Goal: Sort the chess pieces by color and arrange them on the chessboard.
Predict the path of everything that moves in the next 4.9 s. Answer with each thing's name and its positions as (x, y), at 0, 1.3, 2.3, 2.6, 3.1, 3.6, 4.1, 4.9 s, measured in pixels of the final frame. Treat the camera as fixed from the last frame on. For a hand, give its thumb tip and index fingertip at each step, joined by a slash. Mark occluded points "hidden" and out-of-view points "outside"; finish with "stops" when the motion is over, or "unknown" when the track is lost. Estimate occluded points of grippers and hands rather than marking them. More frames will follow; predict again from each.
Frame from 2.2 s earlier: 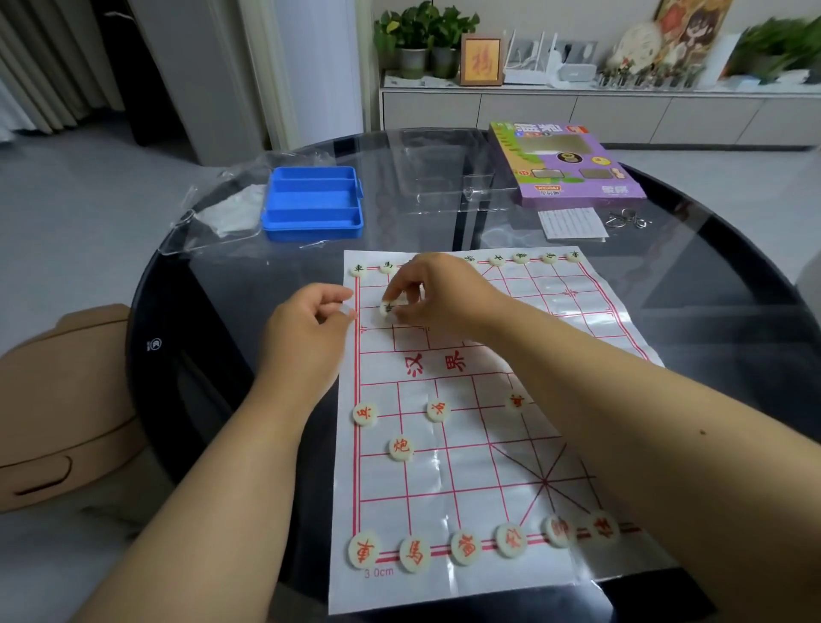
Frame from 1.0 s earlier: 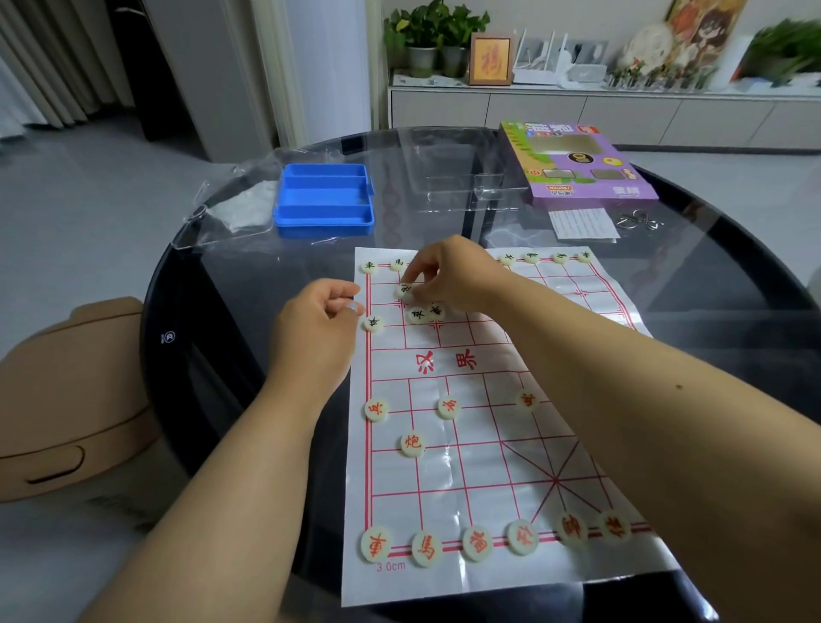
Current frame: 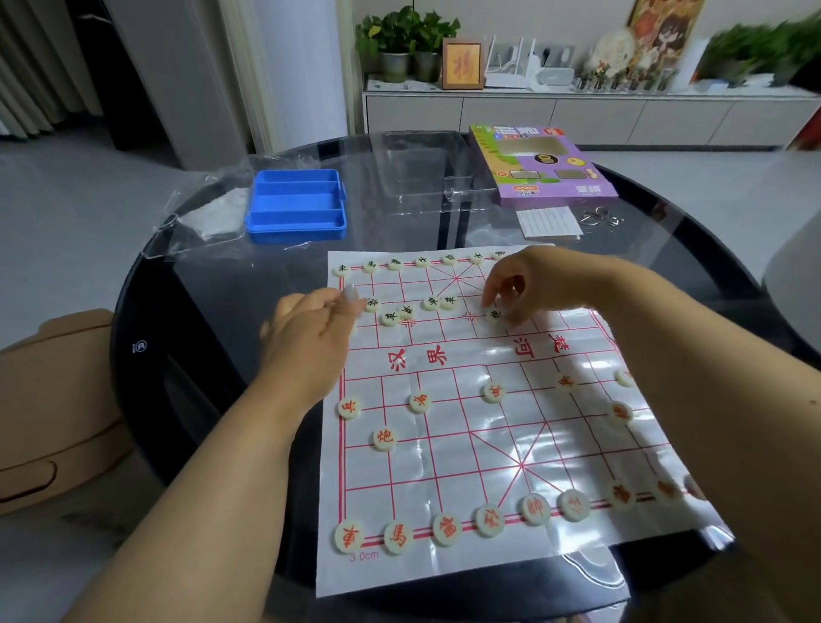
black cannon chess piece: (495, 315) (548, 288) stops
black soldier chess piece: (449, 303) (449, 303) (469, 311) stops
black soldier chess piece: (431, 304) (431, 304) (431, 304) (433, 301) (511, 290) (529, 308) hidden hidden
black soldier chess piece: (390, 319) (390, 319) (390, 319) (390, 319) (390, 319) (390, 319) (390, 319) (409, 318)
left hand: (348, 284)/(355, 293) (332, 275)/(351, 304) stops
right hand: (501, 325)/(483, 307) (502, 275)/(498, 262) (472, 317)/(456, 305) (438, 302)/(425, 287) (511, 296)/(503, 286) (529, 315)/(516, 300) (398, 321)/(388, 298) (424, 319)/(407, 295)

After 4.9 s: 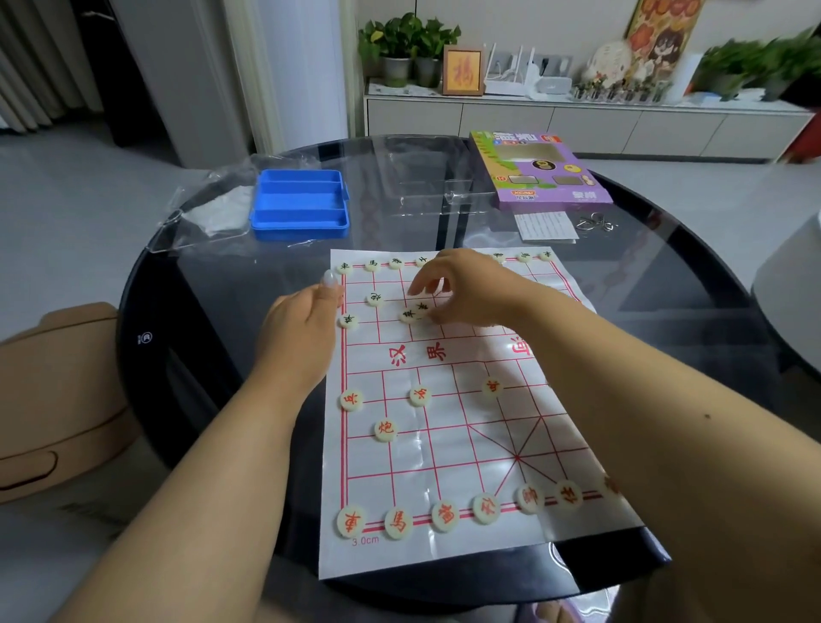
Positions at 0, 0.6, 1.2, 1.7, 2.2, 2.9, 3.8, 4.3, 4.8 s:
black soldier chess piece: (422, 308) (423, 311) (475, 295) (574, 294) (579, 302) hidden (578, 306) stops
left hand: (330, 270)/(351, 300) (331, 272)/(350, 300) (331, 274)/(351, 304) (332, 273)/(353, 297) (329, 275)/(347, 295) (329, 274)/(350, 297) (291, 271)/(301, 272) (279, 234)/(280, 223) (284, 212)/(275, 216)
right hand: (424, 316)/(408, 293) (424, 313)/(412, 302) (468, 298)/(465, 287) (572, 296)/(567, 286) (585, 305)/(568, 290) (510, 306)/(500, 286) (456, 297)/(443, 272) (407, 294)/(394, 267) (396, 265)/(393, 253)

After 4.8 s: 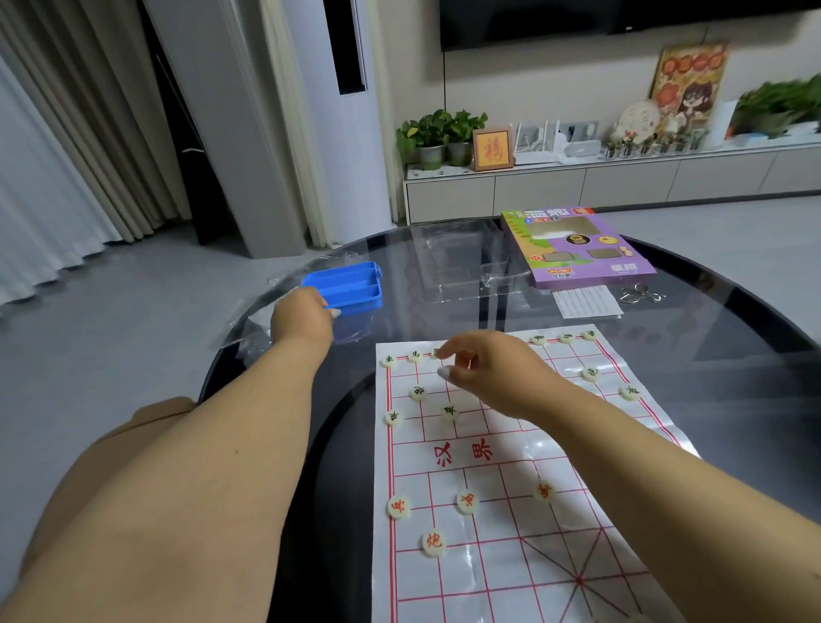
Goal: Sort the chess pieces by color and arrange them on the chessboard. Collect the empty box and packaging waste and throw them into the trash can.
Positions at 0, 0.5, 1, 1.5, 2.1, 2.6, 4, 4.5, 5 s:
blue plastic case with clear lid: (344, 289) (331, 244) (433, 235) (539, 307) (591, 374) (583, 350) (481, 251) (470, 266) (446, 256)
white instruction paper: (588, 302) (588, 302) (588, 302) (588, 302) (588, 302) (588, 302) (588, 302) (576, 303) (575, 279)
left hand: (334, 312)/(326, 317) (324, 276)/(318, 287) (394, 321)/(374, 319) (249, 313)/(303, 280) (534, 333)/(527, 325) (504, 366)/(491, 324) (448, 258)/(441, 257) (442, 272)/(439, 272) (418, 261)/(416, 265)
right hand: (435, 365)/(433, 350) (404, 272)/(402, 286) (488, 255)/(463, 257) (614, 323)/(590, 325) (680, 345)/(629, 354) (689, 328)/(652, 327) (620, 263)/(628, 280) (595, 304)/(614, 299) (593, 278)/(602, 269)

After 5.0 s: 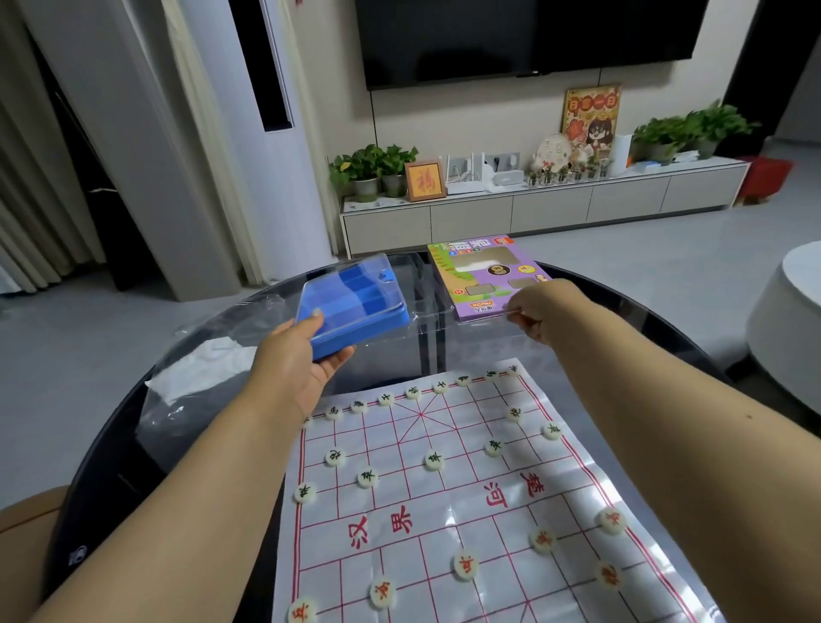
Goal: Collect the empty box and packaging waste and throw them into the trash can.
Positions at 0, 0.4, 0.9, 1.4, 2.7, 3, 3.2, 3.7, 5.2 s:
blue plastic case with clear lid: (353, 306) (324, 294) (321, 302) (341, 298) (375, 298) (373, 297) (373, 296) (379, 286) (394, 272)
white instruction paper: (494, 315) (400, 282) (386, 298) (389, 311) hidden hidden hidden hidden hidden
clear plastic packaging tray: hidden hidden (386, 326) (386, 326) (384, 325) (383, 323) (384, 319) (394, 303) (410, 288)
left hand: (324, 312)/(322, 316) (298, 296)/(297, 300) (296, 306)/(294, 308) (311, 297)/(315, 300) (357, 305)/(334, 311) (359, 305)/(349, 319) (352, 304)/(345, 312) (354, 303)/(356, 308) (371, 290)/(370, 293)
right hand: (510, 313)/(517, 304) (415, 288)/(410, 280) (408, 305)/(403, 286) (420, 302)/(413, 290) (408, 321)/(408, 313) (407, 318)/(407, 313) (428, 299)/(417, 293) (553, 328)/(554, 333) (531, 267)/(522, 268)

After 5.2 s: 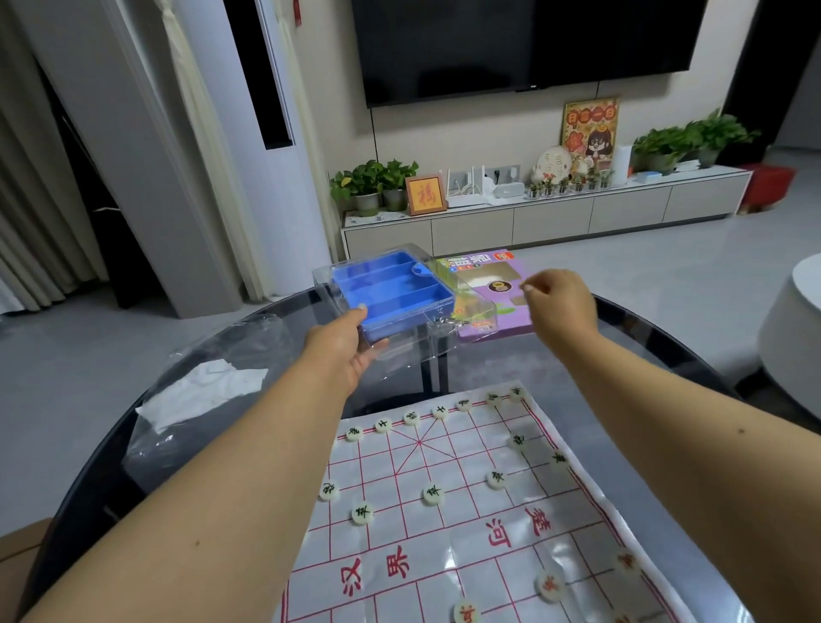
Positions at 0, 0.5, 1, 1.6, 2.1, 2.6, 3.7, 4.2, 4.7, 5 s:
blue plastic case with clear lid: (391, 293) (393, 300) (391, 302) (406, 285) (477, 259) (528, 259) (410, 298) (443, 324) (459, 332) (471, 318)
clear plastic packaging tray: (407, 311) (409, 318) (403, 321) (423, 304) (498, 280) (544, 277) (435, 317) (465, 343) (482, 346) (487, 331)
metal puzzle rings: hidden (554, 354) (431, 299) (420, 337) (489, 311) (543, 298) (524, 339) (560, 360) (571, 354) (571, 342)
purple cardboard chess box: (493, 292) (493, 292) (493, 292) (493, 292) (493, 292) (485, 307) (368, 332) (393, 266) (394, 281) (399, 284)
left hand: (368, 311)/(366, 315) (371, 316)/(369, 320) (376, 317)/(375, 321) (389, 305)/(386, 309) (391, 283)/(427, 306) (464, 324)/(468, 329) (334, 309)/(339, 306) (326, 290)/(344, 282) (339, 324)/(357, 275) (338, 330)/(368, 282)
right hand: (532, 286)/(523, 287) (560, 354)/(562, 358) (435, 296)/(426, 285) (475, 281)/(541, 271) (509, 279)/(506, 279) (560, 272)/(554, 275) (517, 290)/(500, 316) (538, 300)/(516, 314) (553, 312)/(552, 332) (565, 306)/(548, 323)

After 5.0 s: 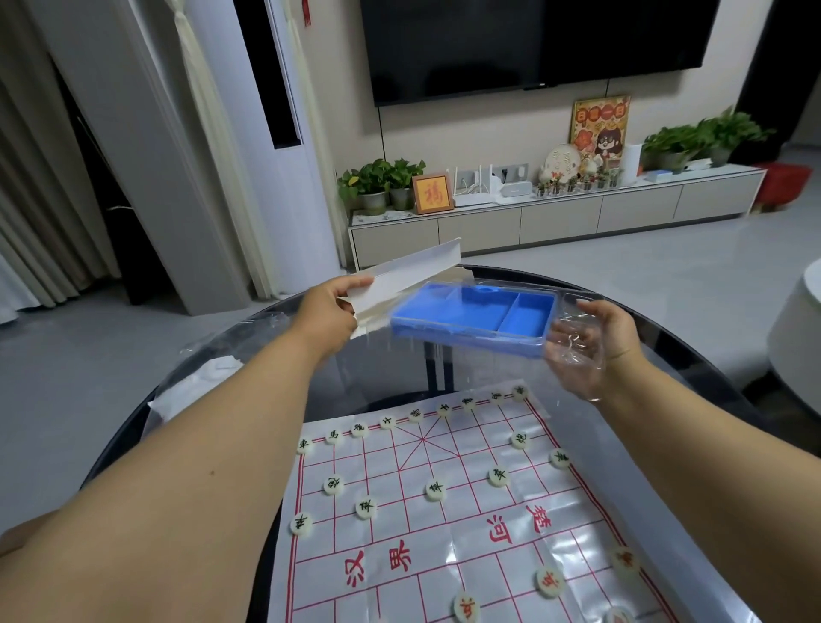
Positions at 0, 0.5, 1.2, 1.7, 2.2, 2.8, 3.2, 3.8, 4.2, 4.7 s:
blue plastic case with clear lid: (475, 317) (466, 317) (454, 312) (427, 322) hidden hidden hidden hidden hidden hidden
clear plastic packaging tray: (490, 330) (481, 327) (473, 324) (443, 337) (419, 333) (406, 317) hidden hidden hidden hidden
metal puzzle rings: (573, 342) (542, 341) (508, 344) (437, 353) (396, 339) hidden hidden hidden hidden hidden
purple cardboard chess box: (404, 283) (395, 291) (391, 289) (403, 303) (411, 317) (402, 311) (401, 312) (398, 306) (392, 308) (393, 314)
left hand: (343, 328)/(374, 281) (343, 334)/(374, 291) (367, 331)/(372, 294) (353, 335)/(379, 299) (343, 345)/(372, 309) (346, 320)/(315, 289) (352, 335)/(354, 303) (353, 322)/(348, 293) stops
right hand: (569, 306)/(551, 322) (552, 306)/(545, 311) (535, 305)/(524, 311) (475, 311)/(451, 335) (447, 314)/(500, 293) (473, 300)/(467, 289) (465, 292)/(465, 281) (458, 300)/(465, 268) (459, 301)/(464, 268) (452, 311)/(461, 278)

